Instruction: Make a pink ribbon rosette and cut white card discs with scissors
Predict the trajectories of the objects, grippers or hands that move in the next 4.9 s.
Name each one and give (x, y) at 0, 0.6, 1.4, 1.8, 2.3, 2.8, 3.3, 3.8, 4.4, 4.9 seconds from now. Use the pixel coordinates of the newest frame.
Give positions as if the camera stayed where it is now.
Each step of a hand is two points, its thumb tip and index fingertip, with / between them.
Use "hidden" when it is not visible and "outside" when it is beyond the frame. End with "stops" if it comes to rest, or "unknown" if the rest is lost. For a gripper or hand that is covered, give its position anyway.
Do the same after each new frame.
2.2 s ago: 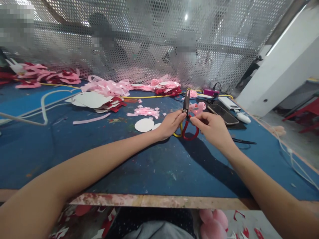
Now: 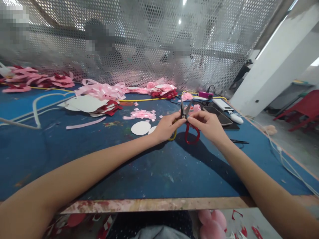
scissors with red and yellow handles: (185, 121) (181, 125) (179, 128) (180, 128) (181, 127) (185, 126) (187, 129) (192, 129) (201, 128) (201, 130)
left hand: (186, 120)/(181, 125) (177, 115)/(176, 125) (171, 122)/(166, 129) (171, 123)/(165, 130) (172, 123)/(166, 128) (179, 120)/(173, 127) (184, 133)/(181, 134) (186, 135)/(182, 135) (189, 133)/(185, 135) (189, 134)/(184, 136)
right hand: (187, 119)/(188, 122) (184, 123)/(184, 123) (183, 129)/(185, 129) (185, 133)/(185, 132) (186, 132)/(191, 139) unknown

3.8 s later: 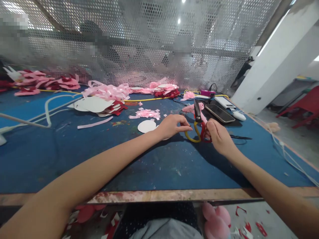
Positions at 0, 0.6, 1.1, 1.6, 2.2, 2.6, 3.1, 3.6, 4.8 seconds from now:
scissors with red and yellow handles: (197, 125) (206, 123) (206, 125) (196, 121) (184, 114) (189, 124) (183, 131) stops
white card disc: (164, 138) (164, 138) (164, 138) (164, 138) (164, 138) (160, 127) (161, 117) stops
left hand: (192, 130)/(188, 131) (195, 129)/(190, 131) (195, 129)/(190, 131) (191, 125)/(188, 128) (166, 118)/(166, 119) (162, 123)/(160, 122) (163, 119)/(160, 114) (162, 120)/(159, 115) (162, 118)/(163, 119)
right hand: (208, 123)/(209, 133) (213, 128)/(213, 137) (211, 131)/(212, 138) (207, 129)/(211, 123) (180, 120)/(184, 114) (183, 126)/(188, 119) (178, 133)/(182, 127) (178, 133)/(188, 133) (178, 133)/(188, 136)

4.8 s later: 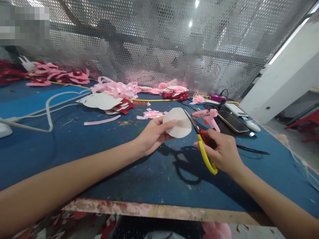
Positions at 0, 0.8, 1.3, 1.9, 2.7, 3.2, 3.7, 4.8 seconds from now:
scissors with red and yellow handles: (201, 138) (198, 141) (199, 146) (200, 147) (200, 147) (205, 149) (202, 148) (202, 148)
white card disc: (177, 123) (175, 126) (178, 132) (178, 134) (177, 133) (179, 137) (178, 132) (179, 137)
left hand: (180, 124)/(179, 124) (182, 125)/(180, 123) (184, 130)/(181, 130) (186, 132)/(180, 134) (185, 131)/(180, 133) (189, 136)/(185, 139) (187, 131)/(186, 128) (190, 139)/(190, 136)
right hand: (196, 142)/(205, 146) (194, 144)/(208, 149) (194, 147)/(209, 151) (192, 150)/(206, 151) (192, 150)/(210, 153) (189, 154)/(208, 152) (186, 153)/(194, 143) (186, 154)/(196, 150)

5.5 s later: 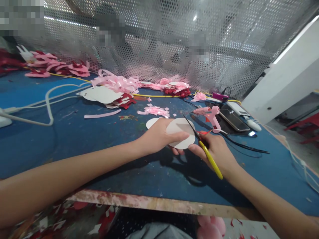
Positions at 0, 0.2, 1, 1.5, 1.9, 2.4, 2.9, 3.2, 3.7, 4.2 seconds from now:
white card disc: (180, 133) (181, 131) (182, 133) (180, 139) (177, 138) (182, 135) (180, 135) (179, 139) (178, 141) (176, 140)
left hand: (191, 137)/(189, 136) (191, 132)/(191, 138) (192, 137)/(185, 149) (190, 145)/(179, 154) (186, 145)/(175, 153) (189, 137)/(178, 148) (188, 131)/(183, 143) (185, 140)/(175, 149) (183, 143)/(174, 148) (182, 142)/(170, 150)
right hand: (186, 145)/(196, 149) (188, 143)/(191, 146) (191, 144)/(192, 149) (187, 149)/(194, 147) (187, 150)/(198, 152) (189, 146)/(195, 143) (189, 146)/(200, 148) (186, 154)/(197, 149) (184, 157)/(198, 150) (187, 159)/(198, 155)

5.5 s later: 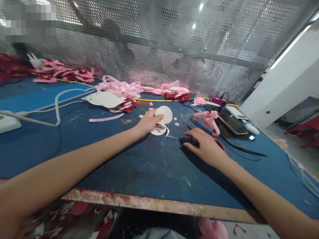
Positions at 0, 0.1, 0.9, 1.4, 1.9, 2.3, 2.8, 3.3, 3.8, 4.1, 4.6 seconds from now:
scissors with red and yellow handles: (215, 142) (215, 142) (215, 142) (198, 140) (193, 139) (188, 138) (191, 138) (191, 137) (192, 138) (193, 138) (196, 140)
white card disc: (164, 115) (164, 115) (164, 117) (163, 116) (168, 119) (172, 123) (173, 122) (173, 122) (173, 123) (173, 125) (175, 129)
left hand: (165, 117)/(168, 114) (165, 117)/(168, 114) (165, 119)/(166, 115) (168, 120)/(165, 114) (173, 120)/(170, 116) (178, 124)/(173, 121) (178, 125)/(176, 120) (179, 126)/(177, 122) (179, 127)/(175, 123) (178, 124)/(175, 123) (180, 127)/(172, 131)

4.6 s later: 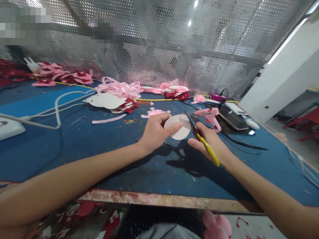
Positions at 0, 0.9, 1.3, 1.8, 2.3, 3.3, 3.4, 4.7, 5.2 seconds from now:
left hand: (184, 124)/(175, 129) (185, 129)/(180, 130) (185, 126)/(184, 125) (184, 127)/(181, 128) (183, 133)/(181, 132) (186, 130)/(182, 129) (186, 128)/(183, 128) (187, 127)/(183, 131) (187, 128)/(182, 132)

